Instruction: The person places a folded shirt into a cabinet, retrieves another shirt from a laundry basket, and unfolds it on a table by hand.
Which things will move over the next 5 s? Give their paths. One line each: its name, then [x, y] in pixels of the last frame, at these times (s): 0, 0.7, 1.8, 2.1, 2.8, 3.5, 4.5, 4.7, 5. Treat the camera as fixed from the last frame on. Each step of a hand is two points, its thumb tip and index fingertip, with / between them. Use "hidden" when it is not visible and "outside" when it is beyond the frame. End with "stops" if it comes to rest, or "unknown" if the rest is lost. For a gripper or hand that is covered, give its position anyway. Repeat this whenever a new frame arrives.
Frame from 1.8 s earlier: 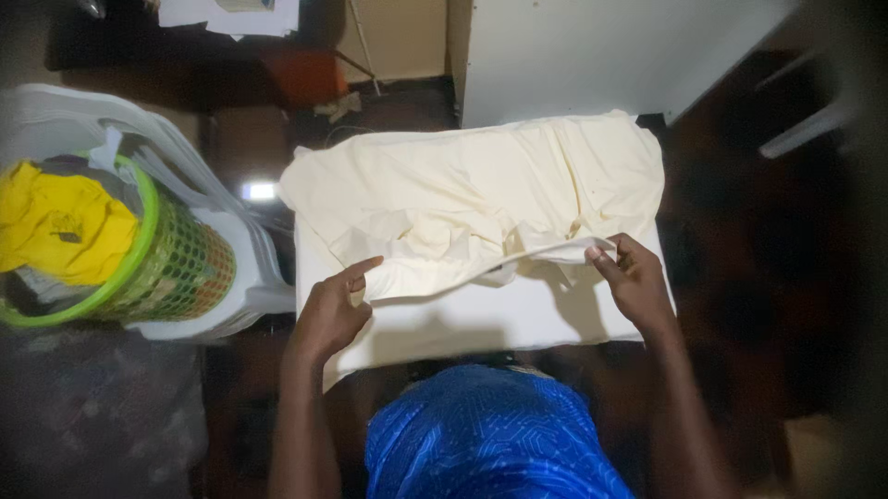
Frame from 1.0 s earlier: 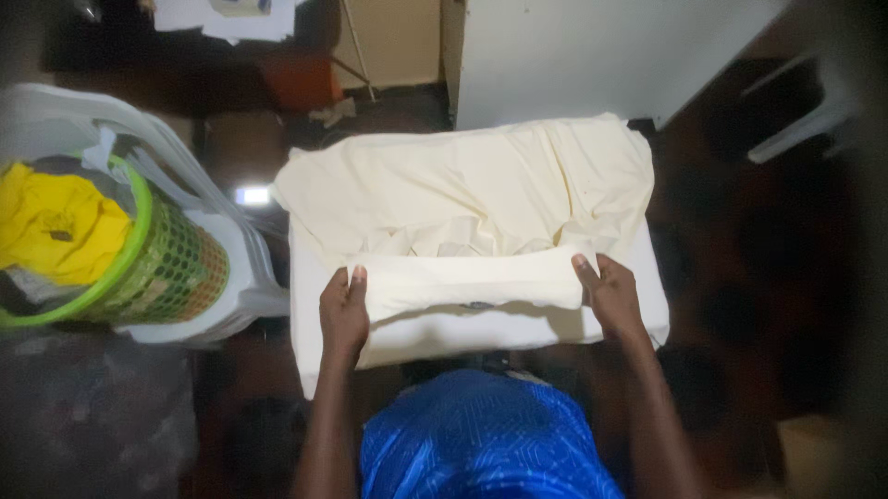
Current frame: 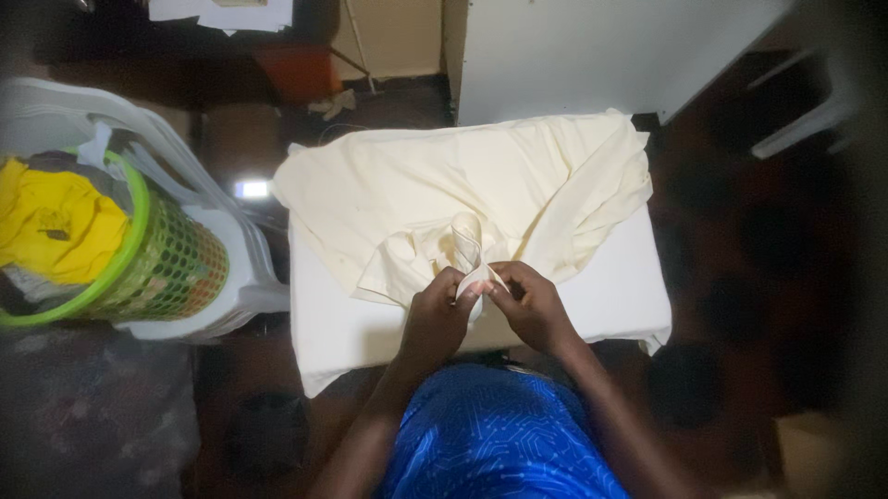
left hand: [480, 285]/[470, 290] [447, 285]/[449, 275] [354, 242]/[368, 246] [358, 249]/[359, 255] [359, 271]/[374, 277] [364, 256]/[375, 263] [417, 273]/[404, 263] [410, 259]/[407, 255] [412, 256]/[429, 269]
right hand: [487, 289]/[489, 278] [510, 279]/[514, 279] [610, 230]/[590, 239] [608, 242]/[592, 244] [610, 258]/[590, 267] [614, 240]/[597, 246] [557, 291]/[566, 269] [546, 291]/[552, 266] [537, 273]/[536, 259]

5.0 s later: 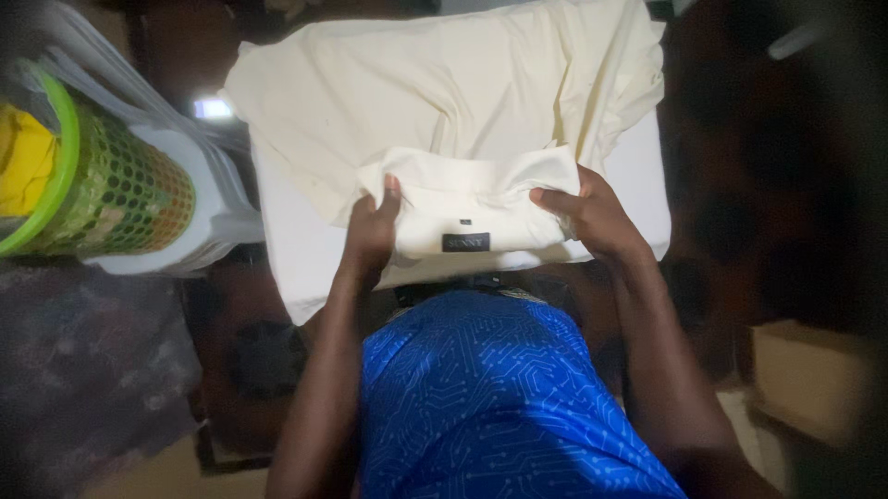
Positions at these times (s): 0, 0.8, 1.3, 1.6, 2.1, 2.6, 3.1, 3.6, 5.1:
cream button-up shirt: [455, 125] [452, 136] [452, 136] [452, 134] [455, 133] [455, 130] [458, 127] [458, 121] [468, 111]
left hand: [394, 178]/[416, 193] [415, 209]/[410, 217] [416, 197]/[425, 203] [438, 225]/[421, 222] [428, 226]/[404, 233] [426, 212]/[426, 209] [400, 212]/[389, 216] [350, 209]/[340, 196] [476, 209]/[443, 133]
right hand: [536, 195]/[534, 179] [522, 204]/[518, 204] [509, 220]/[516, 211] [517, 212]/[528, 206] [515, 221]/[515, 208] [519, 212]/[517, 197] [546, 203]/[553, 184] [595, 174]/[611, 164] [469, 187]/[466, 165]

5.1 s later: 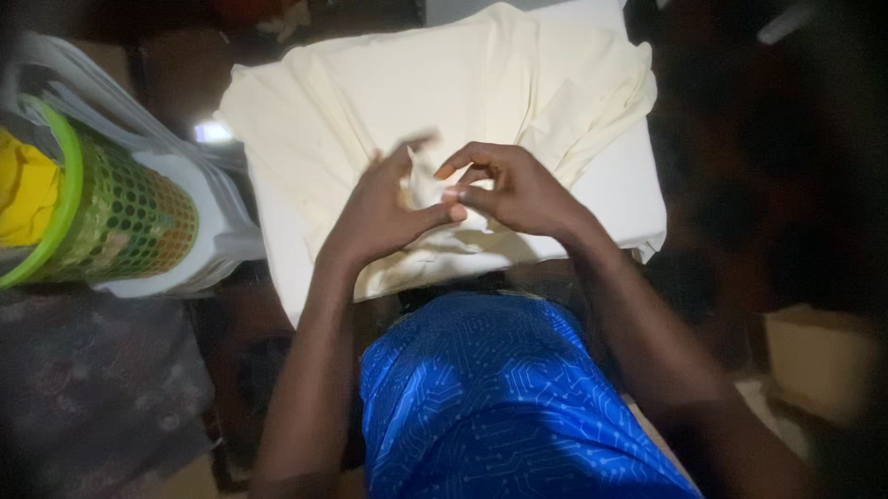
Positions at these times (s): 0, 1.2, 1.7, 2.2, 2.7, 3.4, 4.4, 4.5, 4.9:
cream button-up shirt: [447, 119] [394, 146] [374, 148] [362, 153] [366, 163] [381, 165] [378, 166] [378, 168] [372, 164]
left hand: [462, 214]/[425, 142] [355, 173]/[344, 174] [230, 112]/[217, 121] [140, 82]/[152, 96] [154, 132]/[185, 137] [298, 176]/[284, 187] [342, 195]/[334, 173] [353, 210]/[341, 190] [266, 162]/[263, 170]
right hand: [453, 193]/[449, 172] [513, 182]/[516, 181] [513, 202]/[521, 195] [528, 221]/[536, 217] [560, 192]/[566, 202] [599, 162]/[604, 166] [571, 171]/[578, 174] [572, 173]/[576, 176] [564, 208]/[567, 198]

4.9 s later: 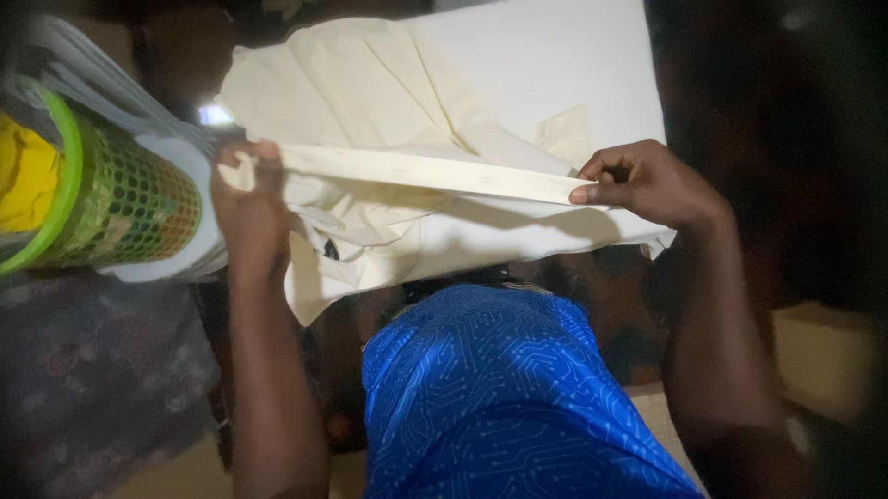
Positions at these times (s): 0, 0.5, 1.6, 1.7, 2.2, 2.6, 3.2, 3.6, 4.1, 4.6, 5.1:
left hand: [275, 145]/[272, 153] [206, 155]/[211, 155] [234, 181]/[223, 172] [233, 180]/[224, 172] [229, 179]/[224, 175] [280, 184]/[267, 182] [452, 194]/[434, 182] [406, 181]/[395, 181] [359, 138]/[372, 154] [355, 143]/[371, 142] [443, 153]/[446, 164]
right hand: [576, 200]/[580, 190] [587, 220]/[585, 209] [653, 134]/[643, 143] [655, 132]/[646, 141] [660, 130]/[654, 137] [712, 112]/[708, 111] [460, 209]/[456, 191] [502, 175]/[505, 180] [509, 222]/[519, 213] [530, 214]/[532, 196] [462, 195]/[462, 147]

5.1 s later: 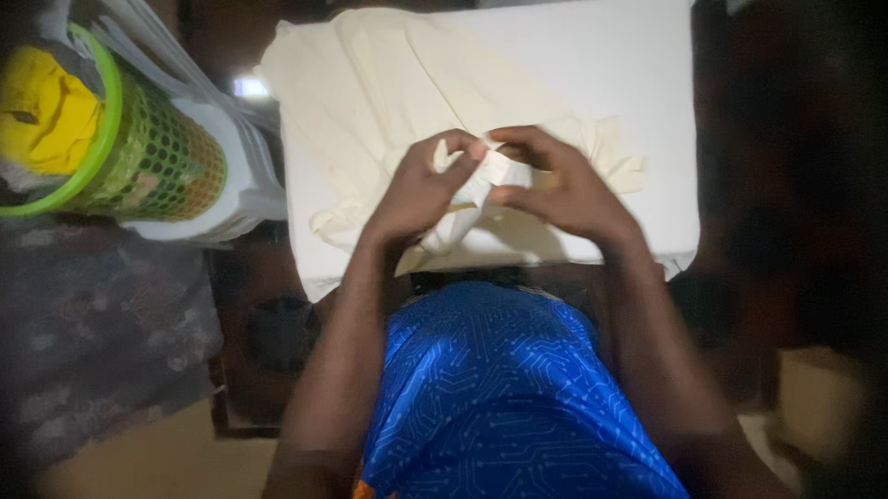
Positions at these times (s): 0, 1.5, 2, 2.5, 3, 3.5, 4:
cream button-up shirt: [427, 125] [452, 133] [452, 134] [453, 135] [451, 135] [452, 135] [459, 134]
left hand: [483, 147]/[484, 159] [401, 150]/[417, 146] [412, 159]/[429, 155] [397, 154]/[414, 149] [393, 156]/[406, 151] [402, 161]/[419, 156] [405, 164]/[419, 163]
right hand: [497, 191]/[502, 143] [625, 153]/[619, 144] [636, 132]/[626, 120] [627, 136]/[626, 115] [604, 166]/[601, 131] [611, 174]/[598, 122] [634, 140]/[641, 94]

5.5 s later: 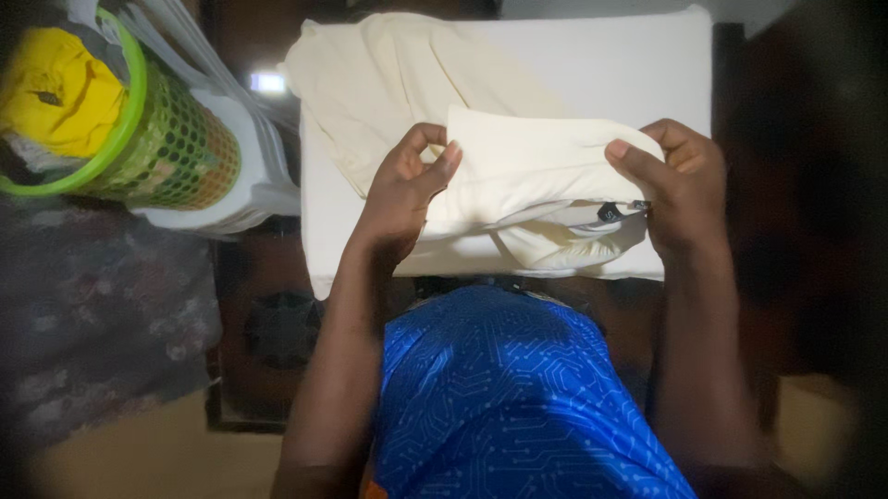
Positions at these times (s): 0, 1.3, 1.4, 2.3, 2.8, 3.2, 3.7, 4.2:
cream button-up shirt: [469, 141] [476, 130] [475, 130] [453, 117] [455, 119] stops
left hand: [460, 150]/[458, 152] [518, 183]/[524, 168] [524, 212]/[519, 173] [446, 147]/[492, 149] [499, 167]/[505, 150] [469, 146]/[492, 155] [495, 161]/[499, 153] [462, 146]/[494, 153]
right hand: [610, 150]/[618, 156] [624, 122]/[587, 128] [631, 120]/[599, 124] [554, 216]/[508, 193] [570, 217]/[524, 195] [561, 218]/[529, 210] [577, 237]/[541, 216] [591, 237]/[551, 216]

